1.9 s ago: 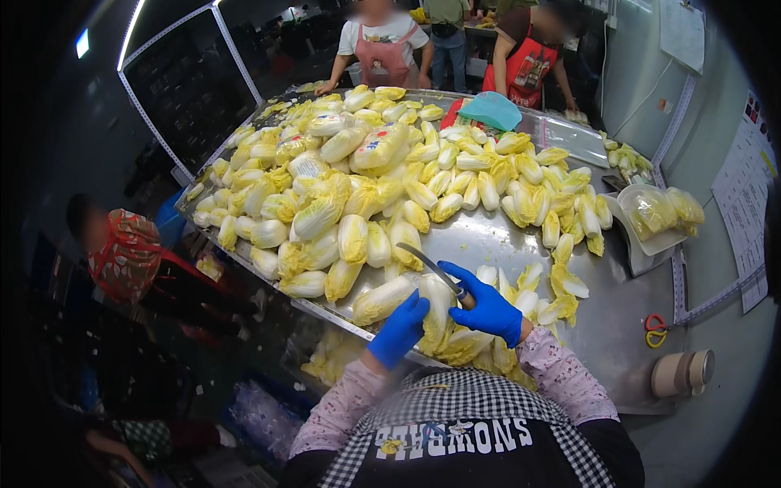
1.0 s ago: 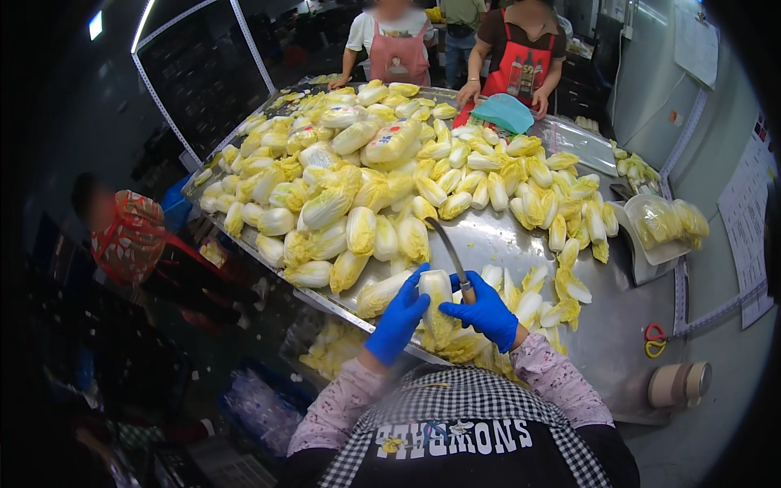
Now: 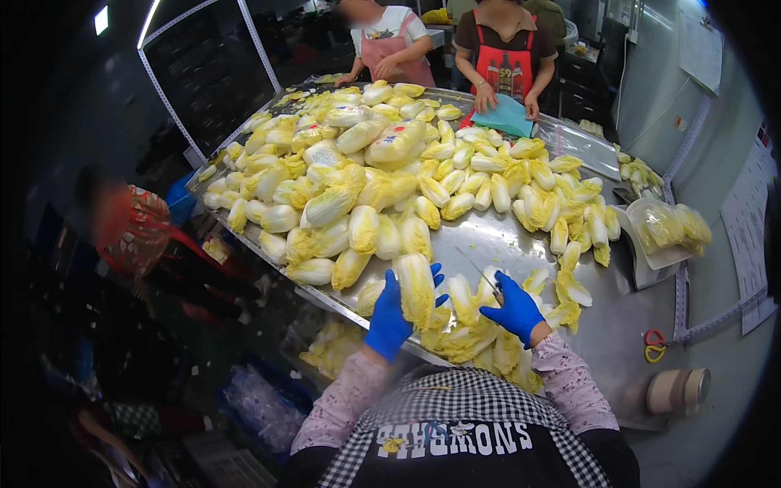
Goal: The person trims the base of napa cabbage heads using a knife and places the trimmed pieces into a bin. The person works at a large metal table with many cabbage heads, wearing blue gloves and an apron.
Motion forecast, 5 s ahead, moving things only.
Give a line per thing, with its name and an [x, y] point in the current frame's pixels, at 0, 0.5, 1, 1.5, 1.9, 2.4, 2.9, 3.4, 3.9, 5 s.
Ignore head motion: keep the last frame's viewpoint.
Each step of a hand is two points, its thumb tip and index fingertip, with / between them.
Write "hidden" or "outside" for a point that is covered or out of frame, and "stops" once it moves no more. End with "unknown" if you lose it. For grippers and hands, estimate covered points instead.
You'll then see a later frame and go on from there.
curved knife with wooden handle: [483, 276] [463, 266] [484, 286] [455, 268] [461, 287] [455, 291] [355, 354] [341, 350] [347, 325] [385, 308]
small napa cabbage head: [416, 290] [443, 294] [423, 305] [442, 296] [434, 305] [423, 317] [366, 369] [330, 393] [340, 366] [386, 334]
left hand: [392, 273]/[422, 262] [450, 293]/[447, 274] [409, 282]/[436, 278] [447, 295]/[446, 280] [445, 315]/[435, 285] [421, 304]/[444, 299] [373, 363]/[376, 350] [298, 389]/[324, 359] [315, 355]/[334, 339] [364, 321]/[389, 311]
right hand: [483, 305]/[497, 277] [457, 306]/[460, 293] [488, 308]/[492, 293] [452, 308]/[457, 288] [473, 320]/[475, 297] [471, 312]/[473, 294] [388, 349]/[380, 337] [354, 366]/[363, 369] [366, 347]/[370, 351] [390, 343]/[390, 323]

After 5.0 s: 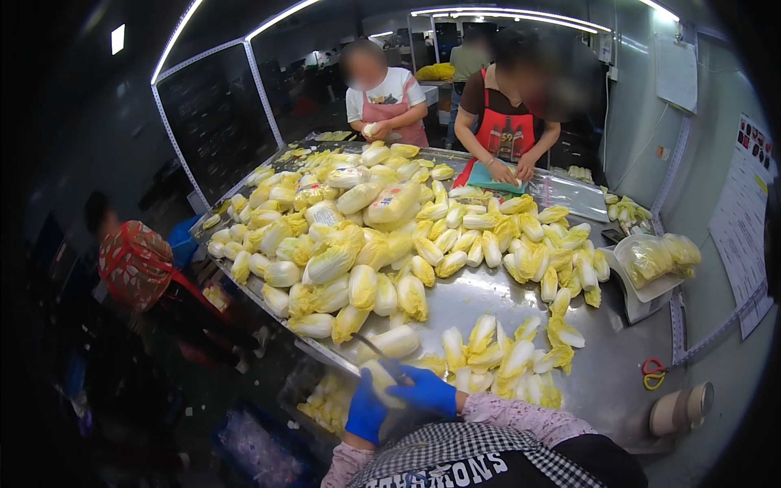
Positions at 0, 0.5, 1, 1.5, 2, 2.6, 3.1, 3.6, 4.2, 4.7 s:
curved knife with wooden handle: [383, 359] [449, 323] [446, 330] [538, 239] [433, 282] [451, 284] [365, 339] [408, 268] [413, 298] [433, 284]
small napa cabbage head: [384, 383] [412, 365] [434, 362] [513, 263] [510, 242] stops
yellow-tipped napa cabbage head: [411, 296] [411, 296] [411, 296] [411, 296] [411, 296] [434, 304] [330, 389] [293, 437] [370, 386] [364, 393]
large pale napa cabbage head: [390, 344] [390, 344] [390, 344] [390, 344] [389, 351] [382, 339] [370, 347] stops
yellow cabbage leaf scrap: hidden hidden hidden hidden hidden hidden [396, 311] [396, 311] [409, 308] [425, 314]
left hand: [363, 370]/[388, 362] [419, 354]/[422, 350] [416, 349]/[432, 349] [404, 353]/[407, 348] [388, 368]/[375, 333] [388, 333]/[381, 314] [317, 375]/[339, 366] [268, 436]/[288, 419] [356, 376]/[376, 372] [348, 383]/[371, 382]
right hand: [389, 390]/[388, 372] [442, 349]/[441, 347] [436, 356]/[438, 353] [524, 243]/[519, 248] [420, 293]/[431, 292] [438, 309]/[439, 306] [376, 369]/[369, 347] [403, 296]/[409, 280] [411, 324]/[413, 312] [430, 315]/[437, 309]

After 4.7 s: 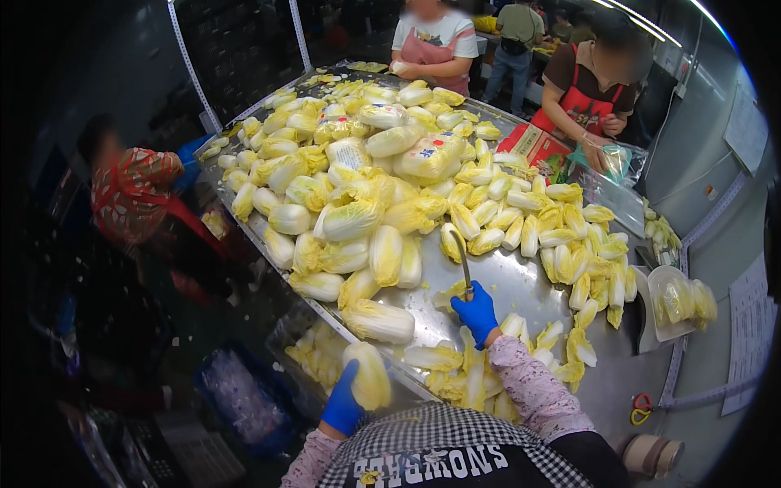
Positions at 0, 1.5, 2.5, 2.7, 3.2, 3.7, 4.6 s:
curved knife with wooden handle: [464, 262] [315, 348] [323, 400] [342, 380] [325, 364] [358, 339] [402, 326]
yellow-tipped napa cabbage head: [367, 376] [321, 445] [315, 446] [301, 444] [330, 398] [350, 383] [375, 356]
yellow cabbage leaf scrap: [449, 296] [337, 378] hidden hidden hidden hidden hidden
white-stemmed cabbage leaf: hidden hidden hidden hidden [298, 386] [307, 365] hidden
left hand: [351, 363]/[376, 361] [298, 443]/[321, 406] [310, 449]/[325, 419] [311, 450]/[308, 419] [313, 388]/[310, 371] [319, 367]/[303, 351] [386, 365]/[362, 334]
right hand: [454, 297]/[461, 291] [331, 375]/[330, 356] [354, 399]/[345, 387] [355, 404]/[351, 389] [335, 415]/[324, 367] [367, 364]/[360, 378] [405, 370]/[410, 347]

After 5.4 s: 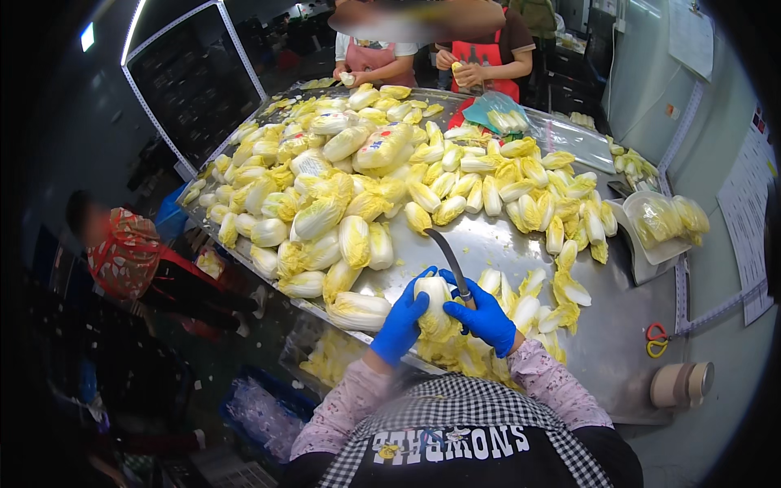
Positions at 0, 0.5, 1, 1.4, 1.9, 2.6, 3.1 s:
curved knife with wooden handle: [454, 265] [454, 262] [471, 269] [463, 270] [437, 268] [456, 266] [461, 264]
yellow-tipped napa cabbage head: [433, 305] [450, 296] [450, 308] [447, 315] [435, 293] [442, 302] [447, 306]
left hand: [423, 293]/[433, 271] [461, 300]/[443, 271] [442, 291]/[460, 277] [433, 295]/[458, 293] [430, 287]/[434, 272] [446, 302]/[440, 277] [441, 301]/[444, 279]
right hand: [446, 305]/[447, 279] [452, 302]/[453, 276] [476, 300]/[480, 266] [459, 313]/[455, 286] [445, 305]/[452, 270] [456, 309]/[459, 279] [467, 306]/[461, 278]

